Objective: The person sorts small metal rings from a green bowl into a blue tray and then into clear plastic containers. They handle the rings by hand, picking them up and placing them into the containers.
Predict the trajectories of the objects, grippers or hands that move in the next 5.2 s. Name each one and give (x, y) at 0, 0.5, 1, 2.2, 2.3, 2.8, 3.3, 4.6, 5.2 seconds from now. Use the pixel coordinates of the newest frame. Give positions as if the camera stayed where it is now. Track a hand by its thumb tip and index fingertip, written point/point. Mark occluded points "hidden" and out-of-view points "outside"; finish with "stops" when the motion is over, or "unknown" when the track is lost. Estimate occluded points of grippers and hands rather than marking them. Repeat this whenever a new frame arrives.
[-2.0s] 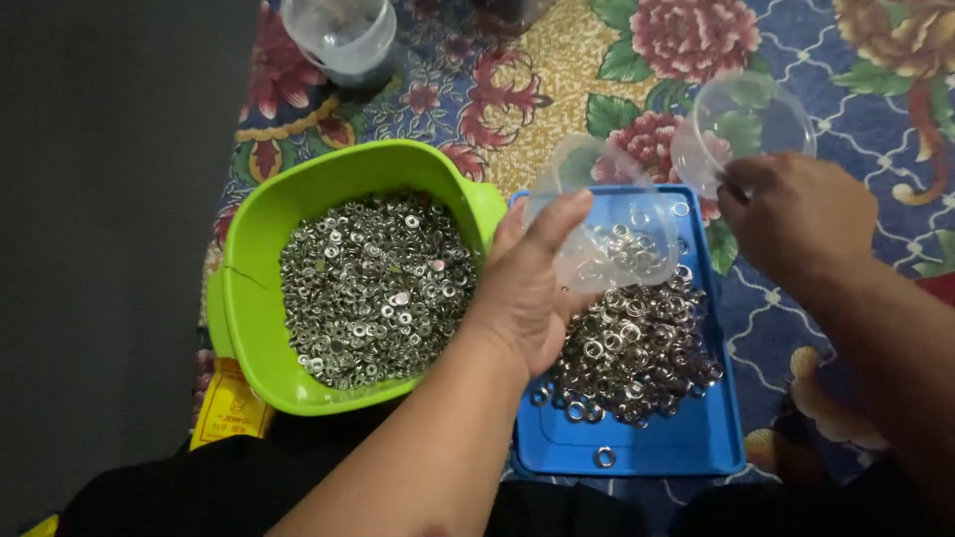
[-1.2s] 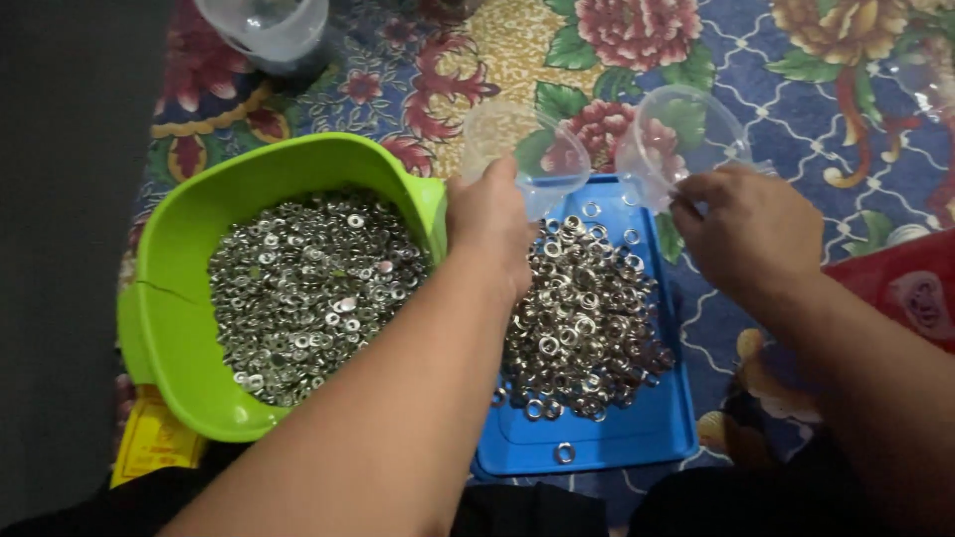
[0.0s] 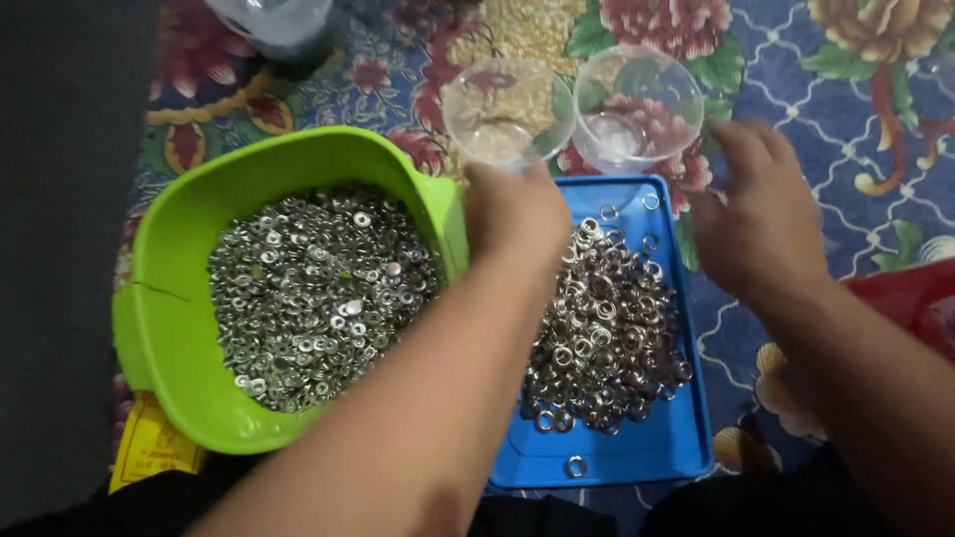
clear plastic cup: (507, 116) (507, 116) (507, 116) (507, 116) (507, 116) (505, 102) (537, 179) (546, 210) (546, 210)
clear plastic cup: (636, 109) (636, 109) (636, 109) (636, 109) (636, 109) (639, 95) (672, 180) (691, 211) (691, 211)
blue tray of metal rings: (594, 331) (641, 269) (596, 341) (606, 334) (628, 357) stops
left hand: (528, 167)/(498, 178) (569, 351)/(526, 279) (560, 337)/(506, 257) (590, 299)/(542, 218) (593, 284)/(573, 215) (516, 211)/(524, 174) (551, 295)/(566, 240) (570, 380)/(562, 376) (622, 340)/(611, 304)
right hand: (707, 198)/(717, 124) (760, 267)/(767, 219) (687, 400)/(698, 391) (763, 278)/(764, 275) (710, 243)/(699, 191) (629, 221)/(630, 176) (649, 296)/(653, 251) (733, 323)/(712, 300) (675, 323)/(664, 301)

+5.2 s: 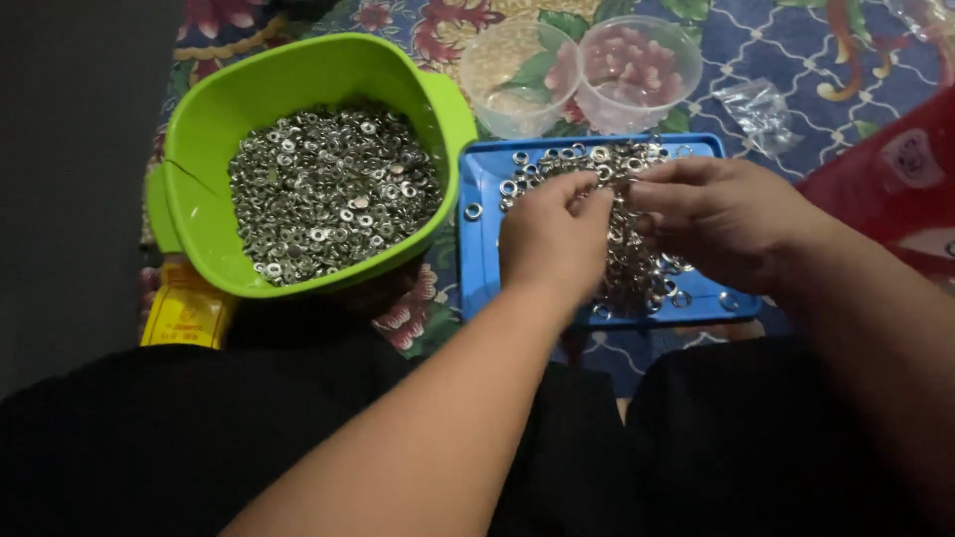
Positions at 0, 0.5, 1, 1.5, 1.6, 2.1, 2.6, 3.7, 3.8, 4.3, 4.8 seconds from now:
left hand: (600, 201)/(591, 186) (582, 177)/(591, 174) (582, 184)/(596, 190) (586, 202)/(581, 207) (560, 217)/(560, 214) (516, 248)/(525, 254) (538, 233)/(544, 222) (550, 213)/(544, 198) (553, 209)/(545, 196) (566, 193)/(564, 180) (567, 202)/(571, 183)
right hand: (646, 195)/(637, 185) (623, 194)/(615, 190) (637, 187)/(623, 169) (638, 152)/(632, 159) (679, 152)/(664, 117) (630, 160)/(633, 159) (565, 208)/(563, 191) (619, 236)/(615, 227) (620, 230)/(614, 230) (641, 163)/(634, 148) (595, 143)/(595, 119)

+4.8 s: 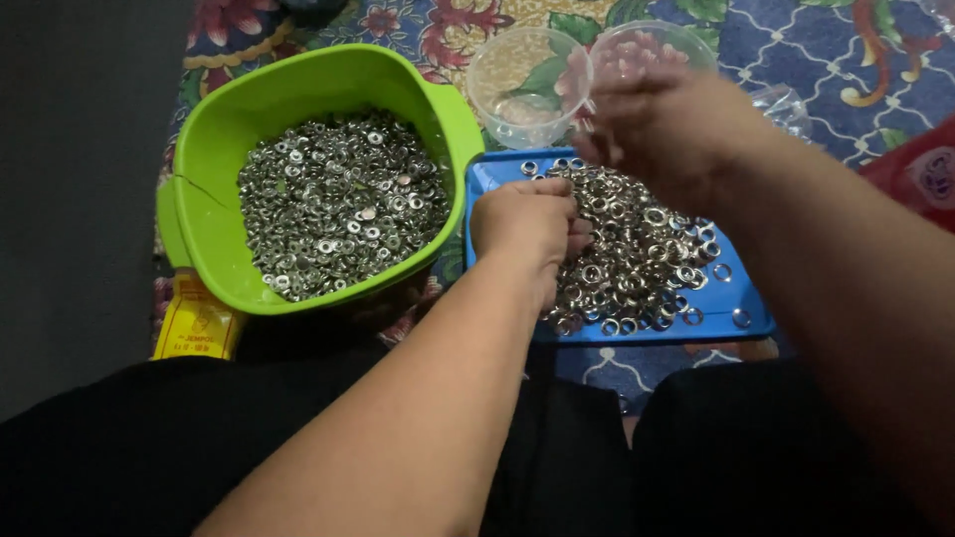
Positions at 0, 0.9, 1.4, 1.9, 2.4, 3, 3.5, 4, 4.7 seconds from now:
left hand: (566, 207)/(571, 187) (554, 237)/(560, 222) (556, 256)/(575, 247) (562, 263)/(572, 257) (548, 259)/(554, 266) (546, 254)/(565, 258) (597, 191)/(596, 195) (561, 181)/(574, 190) (573, 214)/(577, 194)
right hand: (595, 147)/(595, 121) (696, 98)/(691, 77) (592, 215)/(588, 197) (639, 233)/(643, 206) (612, 245)/(613, 240) (604, 258)/(602, 244) (616, 214)/(609, 207) (631, 227)/(627, 218) (618, 208)/(628, 207)

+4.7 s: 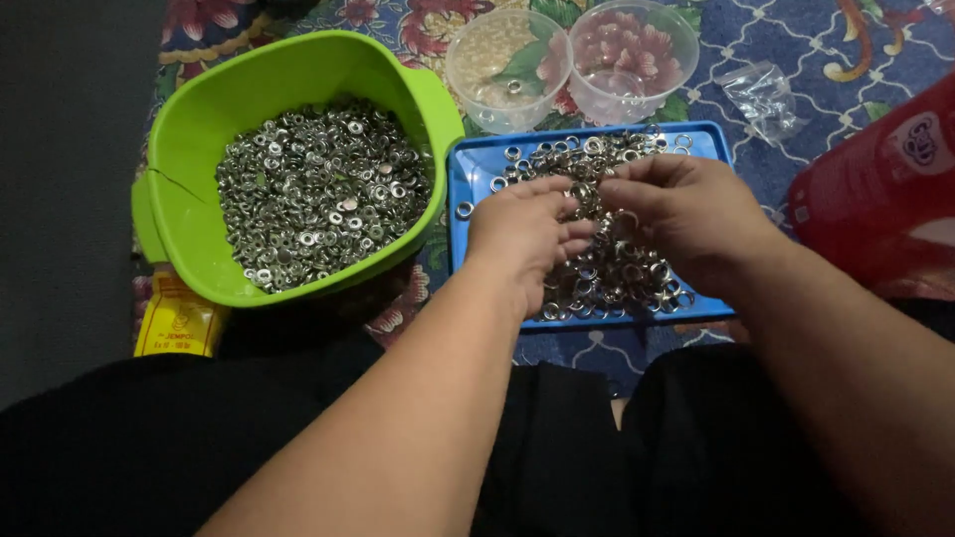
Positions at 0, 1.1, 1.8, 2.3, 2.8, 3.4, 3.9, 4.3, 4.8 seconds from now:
left hand: (556, 201)/(559, 181) (502, 56)/(507, 75) (539, 121)/(545, 124) (587, 199)/(594, 195) (581, 184)/(578, 183) (624, 171)/(612, 171) (596, 166)/(591, 157) (611, 150)/(601, 152) (561, 137)/(556, 145)
right hand: (599, 192)/(610, 191) (621, 239)/(626, 211) (624, 241)/(614, 232) (602, 179)/(612, 175) (612, 179)/(620, 169) (616, 165)/(631, 156) (627, 154)/(625, 161) (618, 138)/(625, 140) (630, 115)/(634, 112)

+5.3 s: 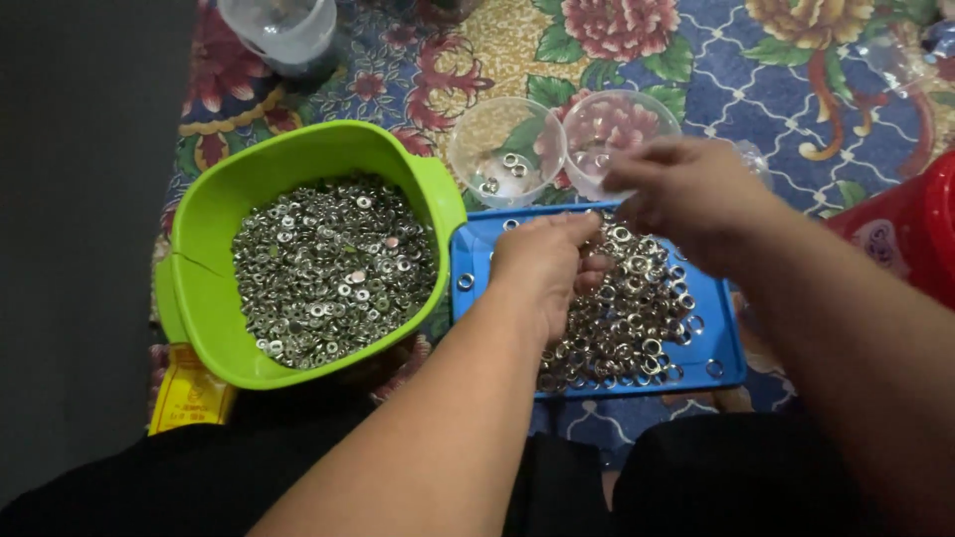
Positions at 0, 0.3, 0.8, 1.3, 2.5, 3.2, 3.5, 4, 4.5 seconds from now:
left hand: (589, 218)/(589, 223) (571, 213)/(570, 210) (561, 191)/(574, 198) (546, 186)/(565, 201) (557, 216)/(555, 194) (565, 212)/(571, 187) (560, 206)/(549, 183) (563, 200)/(530, 184) (548, 204)/(504, 189)
right hand: (608, 165)/(620, 162) (573, 203)/(579, 196) (574, 197)/(577, 192) (581, 191)/(588, 190) (653, 177)/(644, 161) (607, 198)/(599, 189) (587, 211)/(590, 192) (602, 203)/(603, 191) (571, 215)/(581, 204)

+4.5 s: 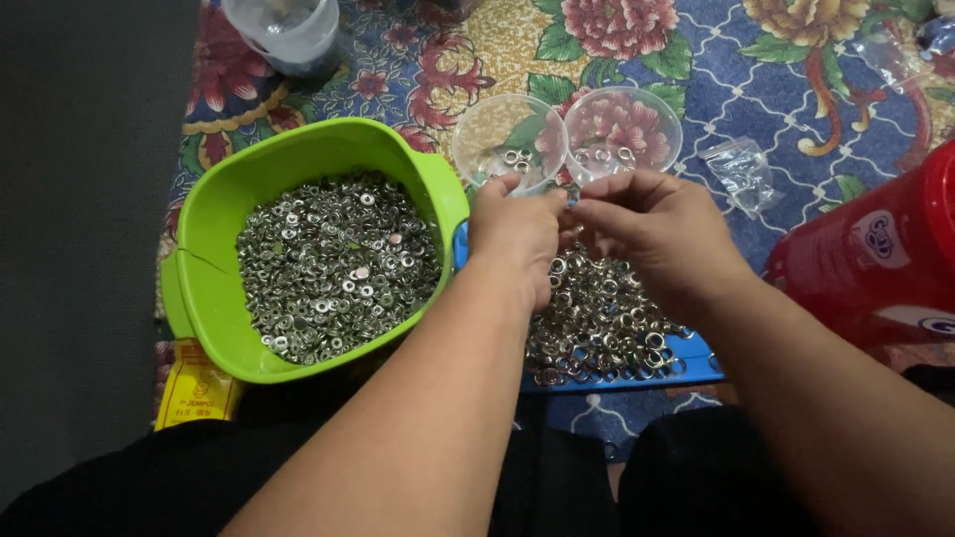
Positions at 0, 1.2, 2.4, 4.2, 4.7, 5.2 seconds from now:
left hand: (550, 196)/(506, 182) (526, 316)/(521, 311) (568, 233)/(569, 231) (526, 319)/(531, 328) (527, 298)/(537, 294) (583, 225)/(581, 222)
right hand: (573, 206)/(584, 196) (552, 214)/(548, 180) (602, 211)/(595, 206) (604, 234)/(580, 204) (595, 265)/(593, 256) (598, 228)/(588, 222)

